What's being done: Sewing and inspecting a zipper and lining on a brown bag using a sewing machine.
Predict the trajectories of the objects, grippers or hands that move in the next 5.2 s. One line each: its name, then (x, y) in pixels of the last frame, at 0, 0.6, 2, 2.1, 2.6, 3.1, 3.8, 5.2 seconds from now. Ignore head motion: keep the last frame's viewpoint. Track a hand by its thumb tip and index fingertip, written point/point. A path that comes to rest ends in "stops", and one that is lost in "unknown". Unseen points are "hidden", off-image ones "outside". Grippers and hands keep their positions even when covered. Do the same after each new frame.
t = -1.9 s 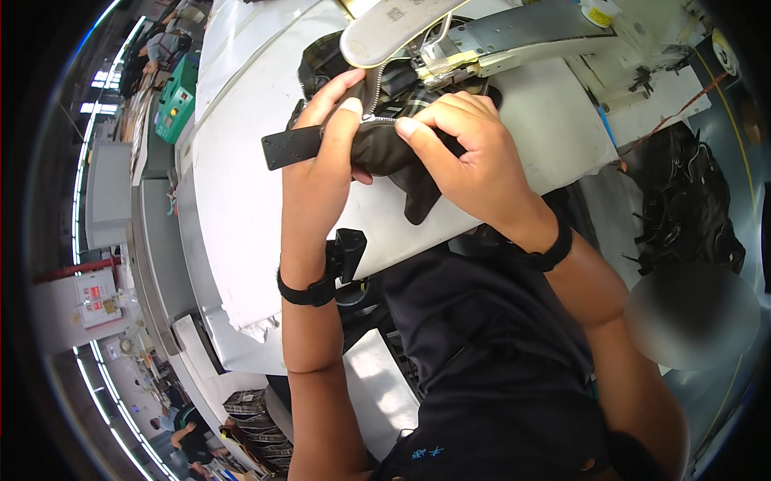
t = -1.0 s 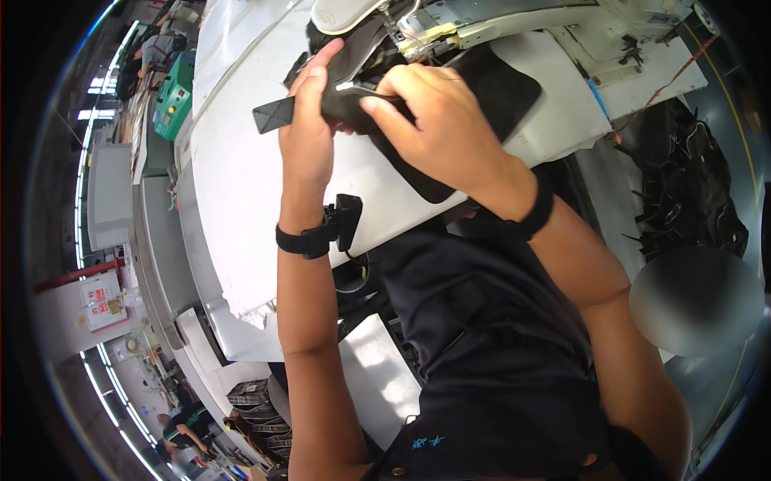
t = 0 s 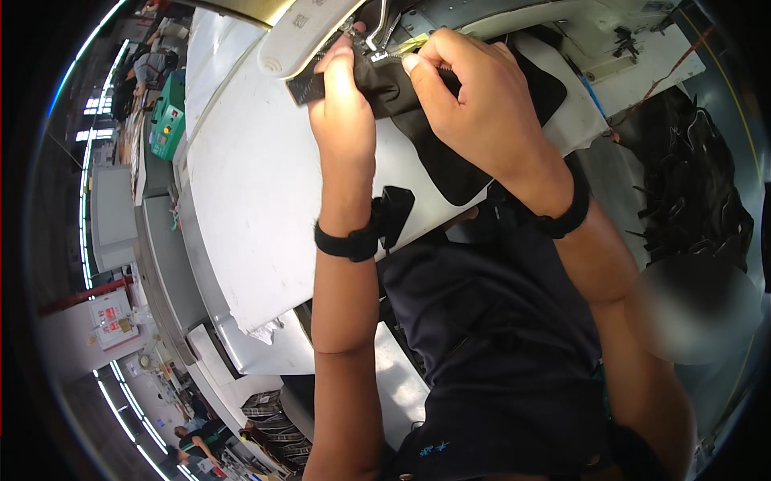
dark brown zippered bag with plaid lining: (416, 106) (438, 101) (435, 97) (431, 98) (439, 95) (439, 94) (437, 95) (446, 86)
left hand: (336, 53)/(354, 36) (365, 72)/(352, 49) (367, 66)/(359, 56) (368, 64)/(359, 55) (371, 64)/(360, 51) (369, 63)/(358, 52) (347, 57)/(359, 51) (383, 69)/(357, 58)
right hand: (418, 66)/(436, 76) (425, 62)/(441, 73) (410, 58)/(436, 64) (411, 55)/(434, 57) (403, 47)/(399, 46) (396, 47)/(395, 38) (398, 38)/(400, 36) (402, 44)/(394, 40)

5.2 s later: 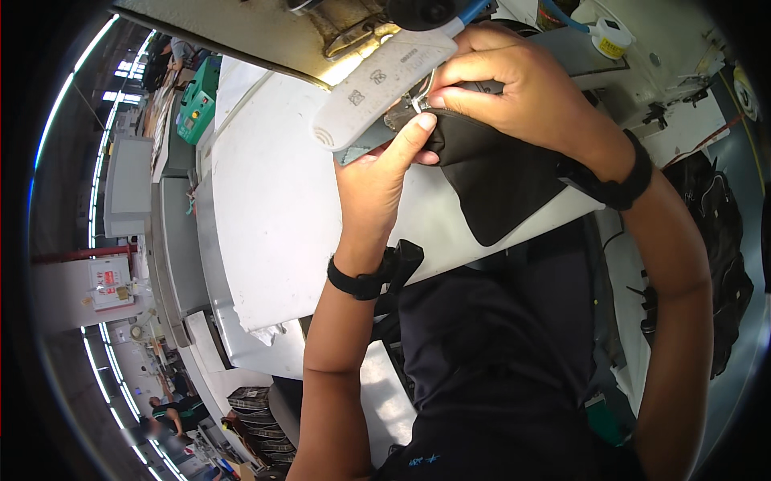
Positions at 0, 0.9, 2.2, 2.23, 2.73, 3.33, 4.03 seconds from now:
left hand: (422, 118)/(398, 100) (410, 118)/(402, 99) (411, 116)/(401, 98) (411, 116)/(401, 98) (407, 118)/(400, 98) (403, 116)/(396, 96) (401, 112)/(392, 95)

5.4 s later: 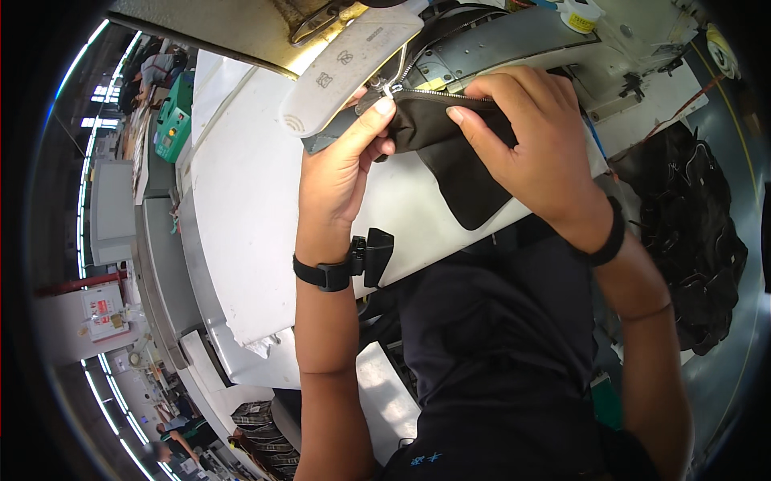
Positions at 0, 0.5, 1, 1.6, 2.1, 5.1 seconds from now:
dark brown zippered bag with plaid lining: (448, 132) (448, 137) (470, 139) (475, 130) (470, 131) (470, 119)
right hand: (465, 115)/(480, 98) (449, 123)/(462, 112) (422, 78)/(470, 82) (427, 82)/(413, 76) (426, 80)/(412, 80) unknown

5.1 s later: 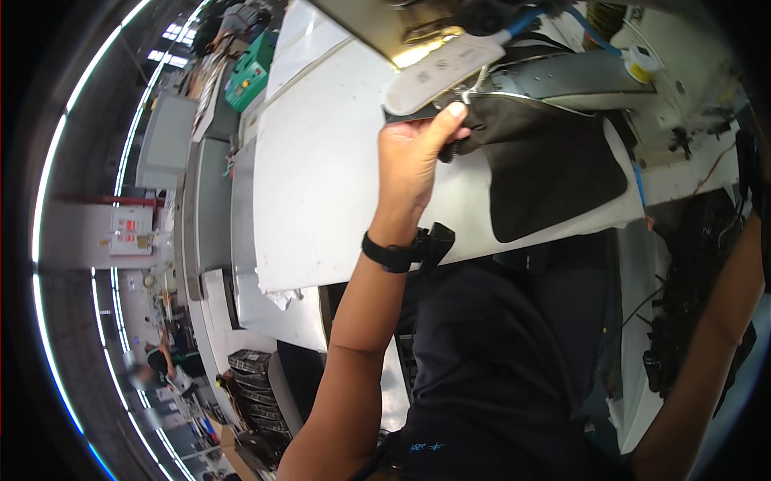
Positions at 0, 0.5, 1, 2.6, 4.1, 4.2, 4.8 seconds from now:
left hand: (457, 107)/(441, 87) (459, 111)/(440, 89) (461, 112)/(440, 88) (466, 108)/(455, 88) stops

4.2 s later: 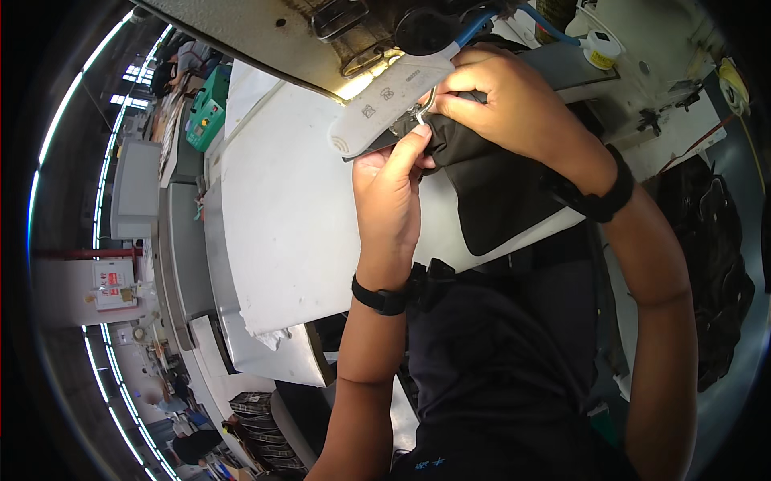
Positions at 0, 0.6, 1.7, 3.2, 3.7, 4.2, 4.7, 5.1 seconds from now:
dark brown zippered bag with plaid lining: (484, 159) (485, 153) (487, 156) (488, 152) (471, 150) (466, 150) (462, 158) (477, 156)
left hand: (421, 126)/(413, 108) (424, 125)/(410, 105) (419, 127)/(405, 104) (376, 129)/(396, 127) (380, 92)/(402, 76) (392, 86)/(415, 73) (390, 80)/(402, 61) (375, 78)/(401, 57)
right hand: (441, 101)/(439, 97) (439, 100)/(438, 94) (435, 100)/(432, 96) (460, 80)/(447, 63) (495, 106)/(470, 78) (478, 163)/(490, 153) (471, 153)/(485, 113) (460, 124)/(454, 56)

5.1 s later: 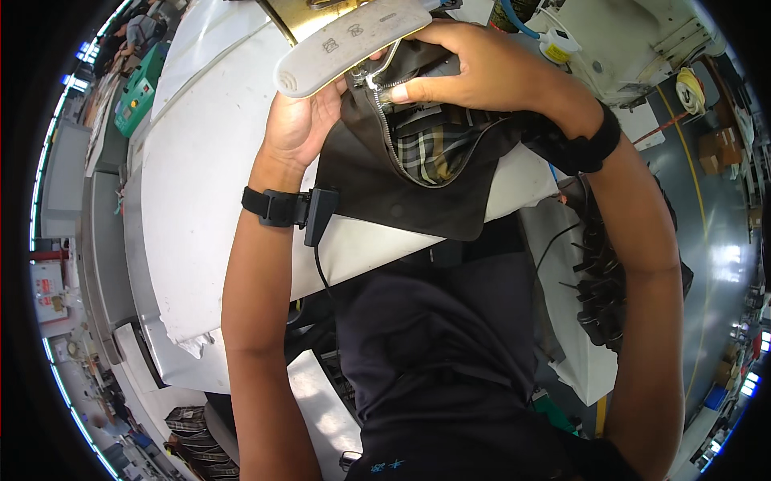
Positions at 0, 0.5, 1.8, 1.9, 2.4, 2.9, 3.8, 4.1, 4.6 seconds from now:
dark brown zippered bag with plaid lining: (416, 138) (412, 136) (401, 123) (403, 124) (402, 132) (406, 127) (408, 133) stops
left hand: (319, 49)/(350, 32) (318, 51)/(350, 34) (368, 140)/(347, 79) (367, 146)/(350, 87) (339, 91)/(346, 88) (342, 89)/(354, 72) (363, 95)/(374, 76) (374, 97)/(381, 72) (349, 95)/(356, 73)
right hand: (403, 102)/(406, 36) (450, 56)/(440, 28) (435, 104)/(397, 84) (436, 107)/(399, 88) (427, 107)/(397, 89) (416, 113)/(388, 77) (416, 113)/(389, 83) (410, 111)/(383, 79) (412, 115)/(391, 82)

